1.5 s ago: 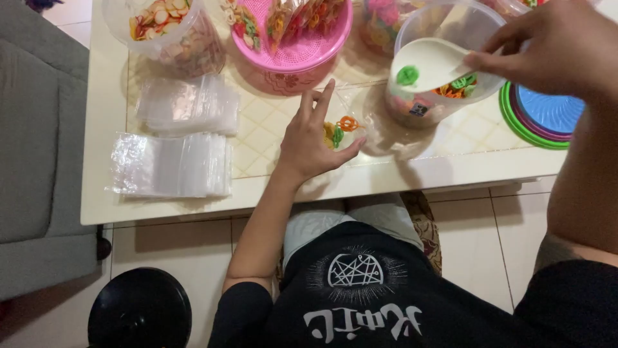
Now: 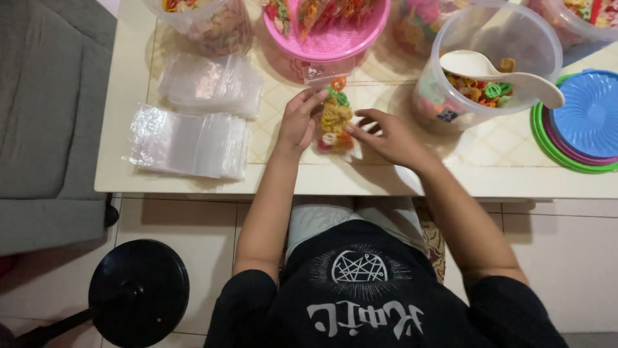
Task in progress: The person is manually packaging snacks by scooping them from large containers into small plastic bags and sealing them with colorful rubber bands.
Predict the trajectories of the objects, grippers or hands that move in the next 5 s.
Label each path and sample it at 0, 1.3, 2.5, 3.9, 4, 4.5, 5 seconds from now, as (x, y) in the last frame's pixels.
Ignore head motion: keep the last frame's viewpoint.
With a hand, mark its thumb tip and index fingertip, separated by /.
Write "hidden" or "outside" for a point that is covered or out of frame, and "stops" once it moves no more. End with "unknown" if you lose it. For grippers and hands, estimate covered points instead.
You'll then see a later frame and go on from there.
clear bag filled with colorful snacks: (334, 114) (326, 110) (327, 119) (330, 127) (330, 127) (331, 123) (332, 120)
left hand: (329, 92)/(326, 87) (331, 95)/(326, 88) (336, 101)/(330, 93) (339, 102)/(334, 99) (338, 104)/(333, 100) (329, 91)/(329, 105) (328, 89)/(332, 104)
right hand: (347, 131)/(356, 116) (321, 116)/(325, 118) (317, 121)/(320, 124) (322, 123)/(327, 119) (330, 116)/(333, 119) (323, 111)/(325, 113) (327, 113)/(328, 113)

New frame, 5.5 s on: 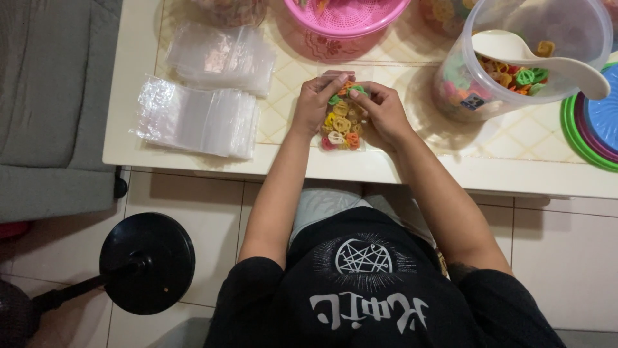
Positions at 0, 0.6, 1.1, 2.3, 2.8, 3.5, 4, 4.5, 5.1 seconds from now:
clear bag filled with colorful snacks: (342, 112) (327, 103) (324, 111) (329, 117) (322, 109) (325, 113) (327, 120) (320, 109) (317, 83)
left hand: (353, 73)/(352, 79) (325, 62)/(324, 66) (318, 73)/(317, 73) (323, 79)/(320, 78) (304, 67)/(313, 73) (322, 75)/(320, 76) (322, 83)/(318, 80) (302, 66)/(312, 72) (293, 64)/(296, 57)
right hand: (346, 91)/(344, 88) (316, 61)/(324, 73) (312, 72)/(317, 75) (316, 81)/(320, 80) (326, 62)/(323, 76) (315, 73)/(320, 76) (313, 86)/(317, 83) (323, 54)/(322, 76) (315, 104)/(311, 95)

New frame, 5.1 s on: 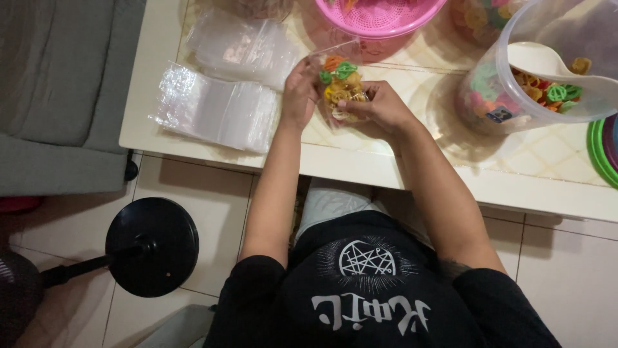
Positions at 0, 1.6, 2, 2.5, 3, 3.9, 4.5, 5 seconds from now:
clear bag filled with colorful snacks: (341, 85) outside outside stops
small clear plastic bag: hidden hidden hidden hidden hidden (252, 58) (247, 38) (343, 73)
left hand: (318, 64)/(322, 57) (307, 54)/(328, 52) (322, 60)/(335, 60) (397, 110)/(393, 99) (402, 180)/(388, 163) (251, 52)/(236, 44) (239, 47)/(247, 56) (358, 94)/(355, 102)
right hand: (337, 107)/(334, 97) outside (347, 17)/(351, 9) (349, 90)/(347, 92) (358, 76)/(347, 85) (349, 82)/(347, 87) (348, 84)/(345, 90) (364, 78)/(359, 82)

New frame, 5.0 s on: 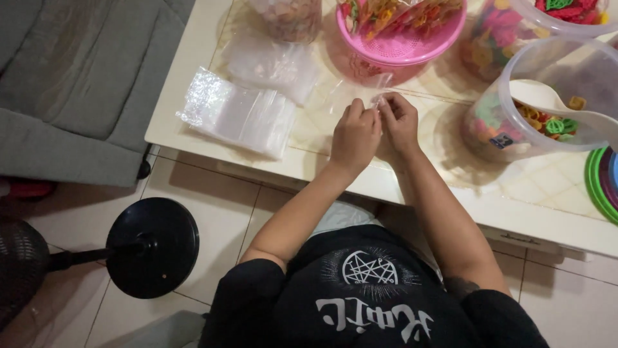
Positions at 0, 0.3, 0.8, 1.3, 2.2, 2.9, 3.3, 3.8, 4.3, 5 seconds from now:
white plastic spoon: (556, 106) (556, 106) (556, 106) (556, 106) (556, 106) (556, 106) (556, 106) (556, 106) (556, 106) (579, 92)
small clear plastic bag: (361, 95) (372, 96) (370, 97) (371, 101) (358, 95) (350, 122) (361, 125) (357, 125) (364, 125) (389, 119)
small clear plastic bag: hidden hidden hidden (333, 143) (271, 68) stops
left hand: (374, 113)/(370, 121) (383, 132)/(379, 87) (369, 126)/(351, 74) (340, 179)/(341, 150) (276, 69)/(281, 56) (379, 148)/(379, 90) (376, 142)/(379, 96) (374, 143)/(377, 95) (377, 142)/(377, 100) (409, 140)/(400, 85)
right hand: (379, 101)/(375, 104) (383, 102)/(377, 98) (388, 95)/(389, 96) (405, 89)/(406, 90) (396, 92)/(396, 98) (376, 121)/(379, 116) (373, 121)/(381, 117) (360, 131)/(364, 110) (388, 133)/(386, 120) (617, 99)/outside

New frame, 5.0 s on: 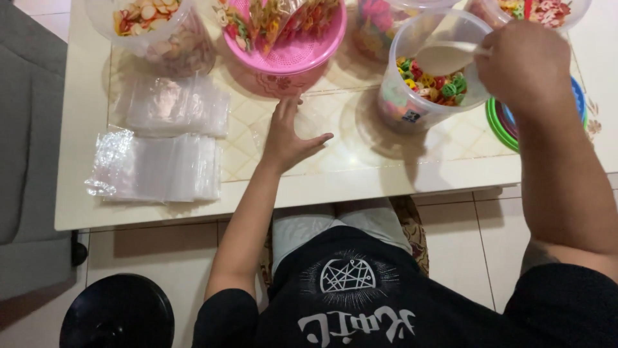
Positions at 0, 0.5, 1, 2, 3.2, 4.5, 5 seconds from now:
white plastic spoon: (452, 56) (431, 68) (434, 64) (434, 82) (348, 82) (445, 64) (383, 62)
green snack piece: hidden hidden hidden hidden (314, 111) (293, 132) (291, 132)
right hand: (481, 54)/(486, 60) (465, 68)/(464, 76) (469, 66)/(469, 71) (461, 80)/(471, 91) (376, 78)/(392, 82) (475, 67)/(485, 74) (416, 61)/(430, 67)

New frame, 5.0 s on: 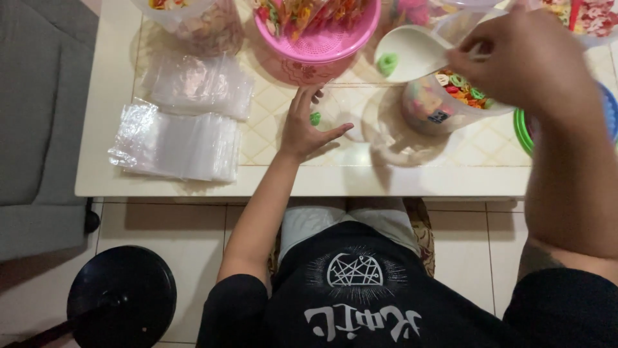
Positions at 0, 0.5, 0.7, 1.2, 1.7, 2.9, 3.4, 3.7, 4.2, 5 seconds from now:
white plastic spoon: (418, 53) (473, 21) (473, 71) (475, 71) (413, 57) (463, 65) (475, 39) (388, 69) (490, 53) (484, 39)
golden snack piece: hidden hidden hidden (442, 77) (381, 66) (323, 122) stops
yellow snack piece: hidden hidden hidden hidden hidden (432, 72) (436, 46) (357, 86) (318, 113) (318, 112)
right hand: (454, 56)/(467, 63) (509, 26)/(517, 42) (502, 70)/(514, 68) (505, 77)/(517, 85) (443, 60)/(459, 65) (491, 72)/(498, 77) (507, 48)/(519, 56) (419, 72)/(426, 75) (519, 55)/(540, 58) (517, 47)/(531, 58)

